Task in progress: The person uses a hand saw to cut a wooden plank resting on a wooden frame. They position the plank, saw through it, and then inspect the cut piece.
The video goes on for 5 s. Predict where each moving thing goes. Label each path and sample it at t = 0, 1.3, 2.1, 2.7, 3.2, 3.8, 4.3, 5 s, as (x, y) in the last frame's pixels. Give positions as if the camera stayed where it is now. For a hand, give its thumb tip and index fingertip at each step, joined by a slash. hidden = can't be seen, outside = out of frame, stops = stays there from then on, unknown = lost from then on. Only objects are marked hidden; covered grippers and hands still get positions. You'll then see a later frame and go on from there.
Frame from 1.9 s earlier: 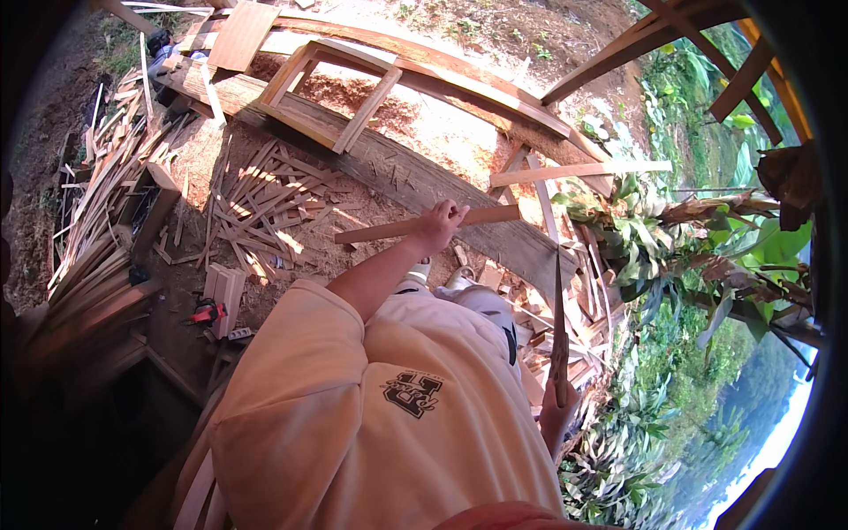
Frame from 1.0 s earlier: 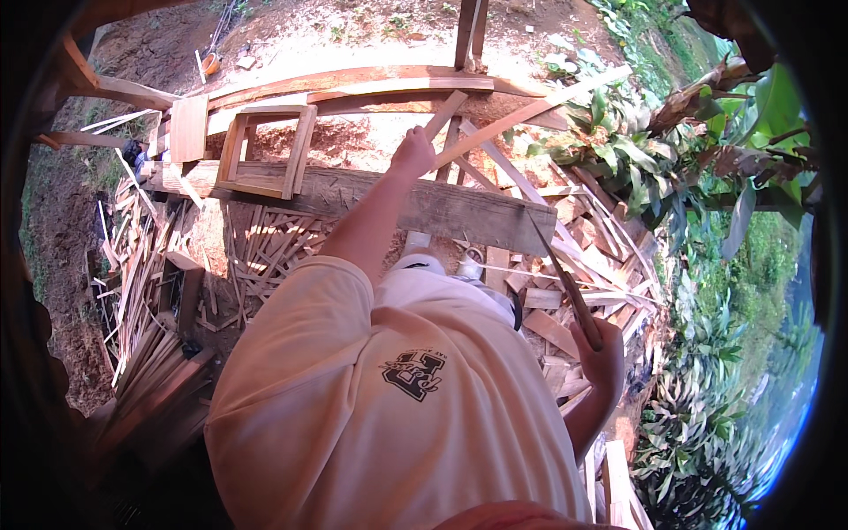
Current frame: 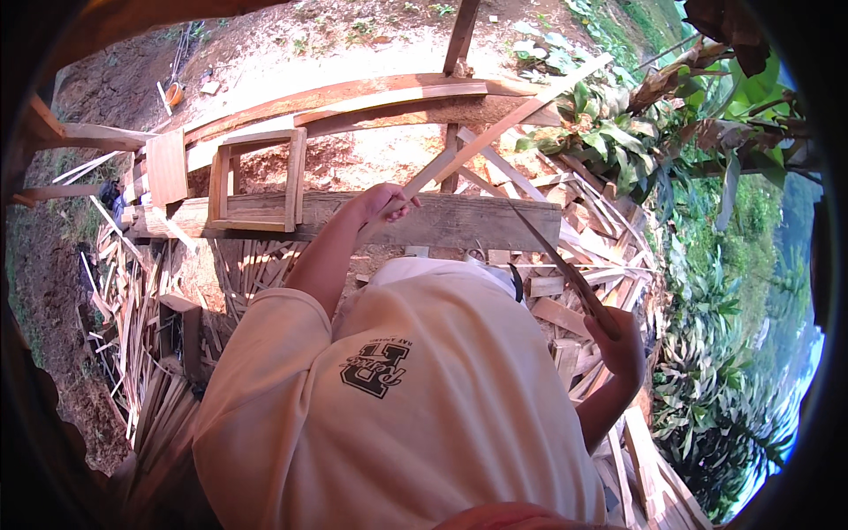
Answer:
long brown wooden plank: (395, 203) (304, 267) (274, 202) (168, 191) (148, 215) (228, 168) (258, 168) (285, 168)
hand saw: (567, 272) (460, 224) (408, 229) stops
left hand: (402, 197)/(417, 206) (346, 241)/(347, 228) (244, 201)/(269, 192) (234, 244)/(231, 237) (243, 222)/(227, 221) (251, 215)/(231, 217) (234, 215)/(223, 210) (232, 204)/(237, 201)
right hand: (586, 317)/(594, 327) (493, 208)/(507, 176) (303, 170)/(309, 155) (166, 180)/(170, 173) (144, 219)/(148, 211) (180, 164)/(189, 151) (287, 103)/(301, 96) (368, 108)/(371, 101)

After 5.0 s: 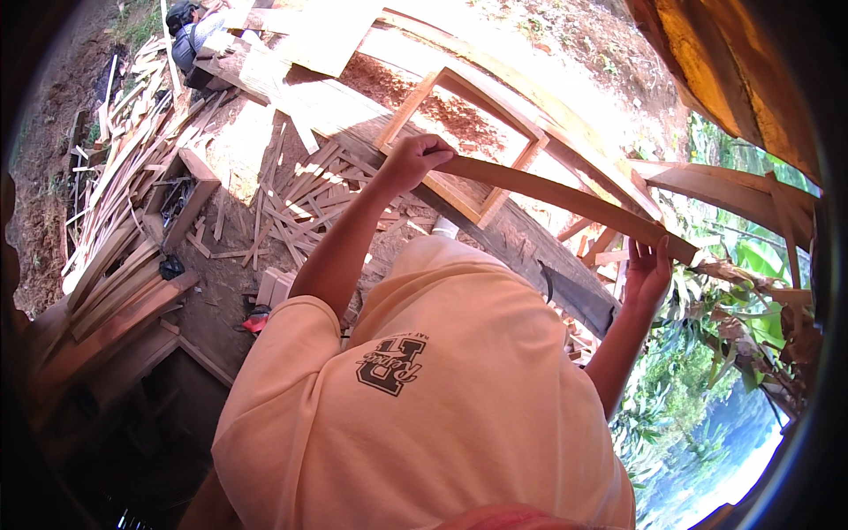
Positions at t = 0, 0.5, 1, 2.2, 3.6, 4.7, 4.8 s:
long brown wooden plank: (563, 196) (569, 211) (495, 200) (532, 203) (475, 210) (306, 172) (302, 174)
thin pale wooden strip: (294, 113) (294, 113) (294, 113) (311, 116) (359, 104) stops
left hand: (449, 156)/(451, 155) (457, 160)/(458, 165) (332, 232)/(324, 236) (331, 160)/(334, 159) (329, 159)/(328, 137) (376, 154)/(371, 135) (376, 154)/(370, 135)
right hand: (666, 240)/(660, 225) (669, 258)/(661, 237) (610, 213)/(602, 207) (638, 166)/(632, 161) (577, 197)/(568, 198) (388, 172)/(405, 149) (385, 172)/(397, 151)

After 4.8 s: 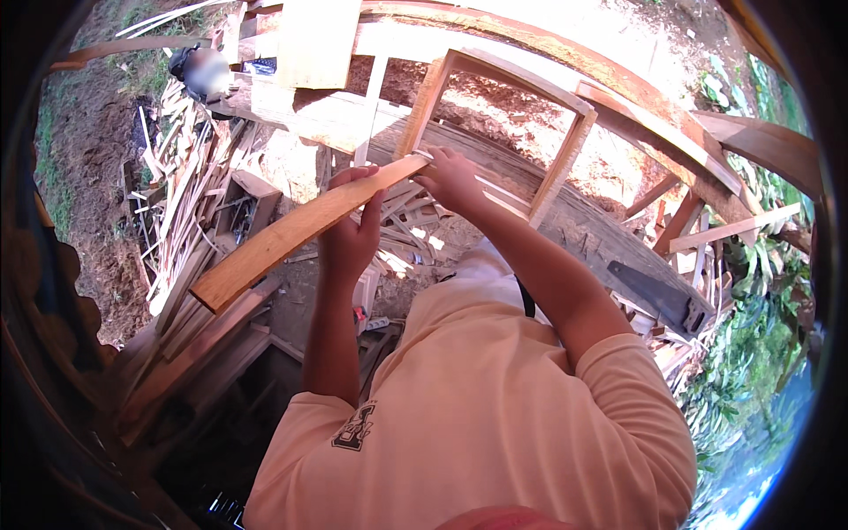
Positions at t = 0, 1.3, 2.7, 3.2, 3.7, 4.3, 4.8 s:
long brown wooden plank: (322, 215) (312, 213) (514, 132) (517, 119) (513, 148) (528, 104) (538, 105)
left hand: (381, 190)/(368, 171) (378, 182)/(367, 168) (470, 155)/(444, 130) (465, 157)/(440, 137) (470, 164)/(437, 142) (456, 159)/(420, 136) (456, 154)/(447, 139)
right hand: (418, 179)/(428, 152) (414, 171)/(417, 152) (459, 148)/(460, 141) (441, 153)/(446, 150) (441, 171)/(435, 156) (460, 151)/(457, 139) (456, 151)/(456, 141)

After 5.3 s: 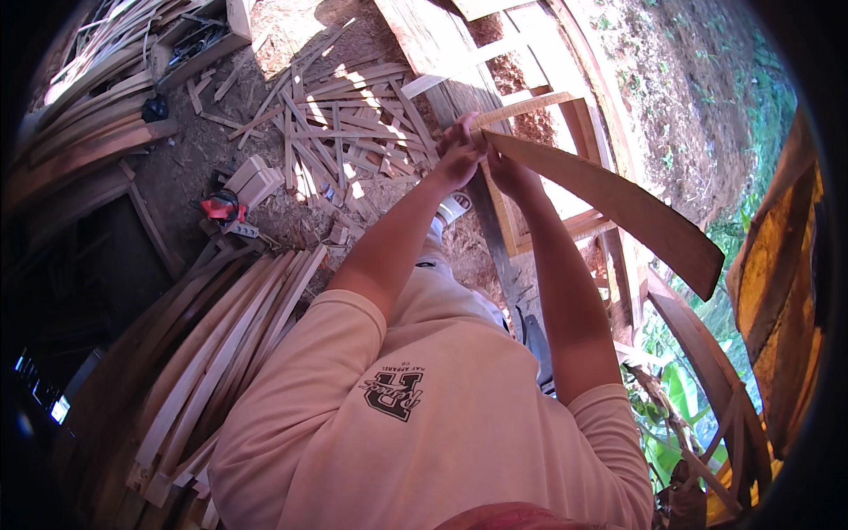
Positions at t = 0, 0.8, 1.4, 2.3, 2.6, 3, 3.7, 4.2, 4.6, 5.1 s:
long brown wooden plank: (599, 189) (572, 225) (570, 218) (561, 223) (560, 221) (580, 206) (587, 195) (584, 197) (536, 201) (498, 191)
left hand: (484, 149)/(488, 131) (488, 148)/(473, 114) (489, 151)/(475, 116) (491, 150)/(473, 113) (488, 151)/(469, 117) (490, 150)/(472, 115) (491, 151)/(473, 117) (489, 152)/(472, 116) (483, 150)/(464, 113) (481, 150)/(459, 115)
right hand: (488, 145)/(487, 139) (491, 159)/(488, 153) (492, 161)/(489, 157) (491, 159)/(488, 159) (491, 160)/(487, 159) (495, 161)/(492, 154) (494, 159)/(492, 151) (493, 158)/(491, 153) (483, 165)/(484, 154) (476, 168)/(482, 160)

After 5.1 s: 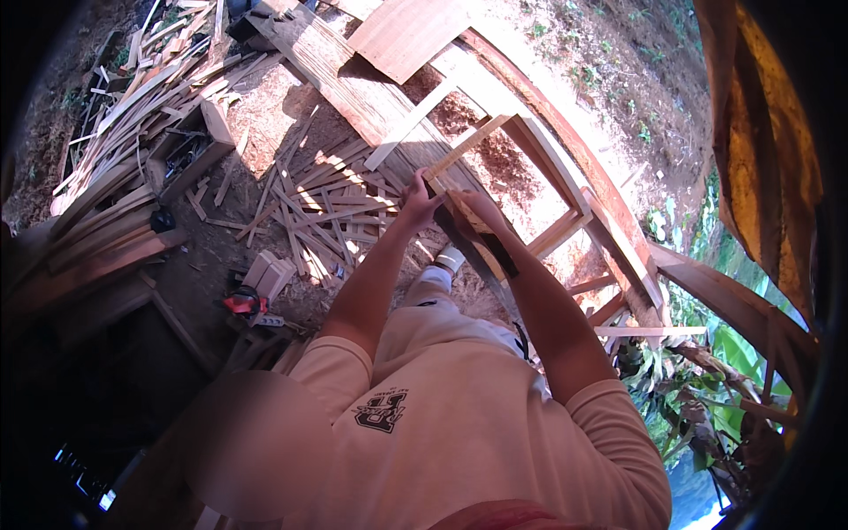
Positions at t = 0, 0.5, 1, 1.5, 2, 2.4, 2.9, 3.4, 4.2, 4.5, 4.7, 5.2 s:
long brown wooden plank: (474, 227) (472, 226) (466, 226) (472, 225) (470, 225) (470, 225) (472, 223) (471, 223) (479, 222) (482, 221) (479, 217) (487, 215)

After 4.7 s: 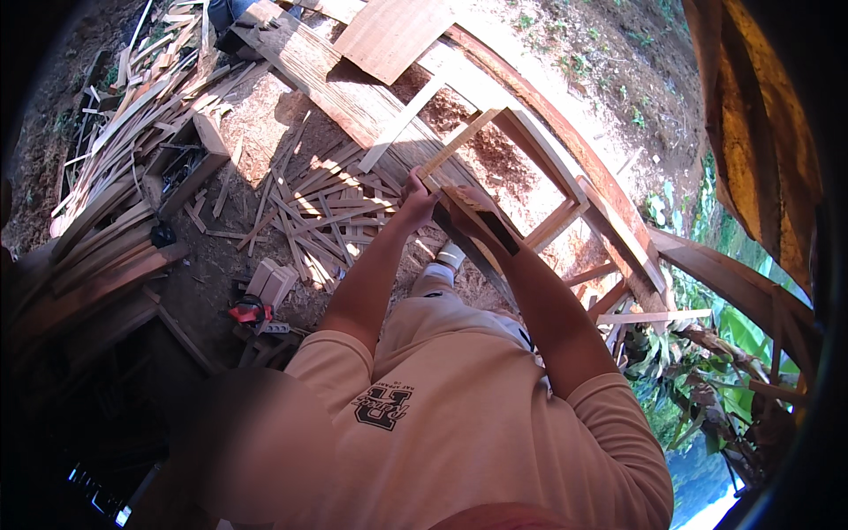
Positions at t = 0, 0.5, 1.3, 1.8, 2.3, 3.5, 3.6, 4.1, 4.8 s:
long brown wooden plank: (477, 213) (486, 211) (494, 204) (495, 199) (503, 201) (512, 190) stops

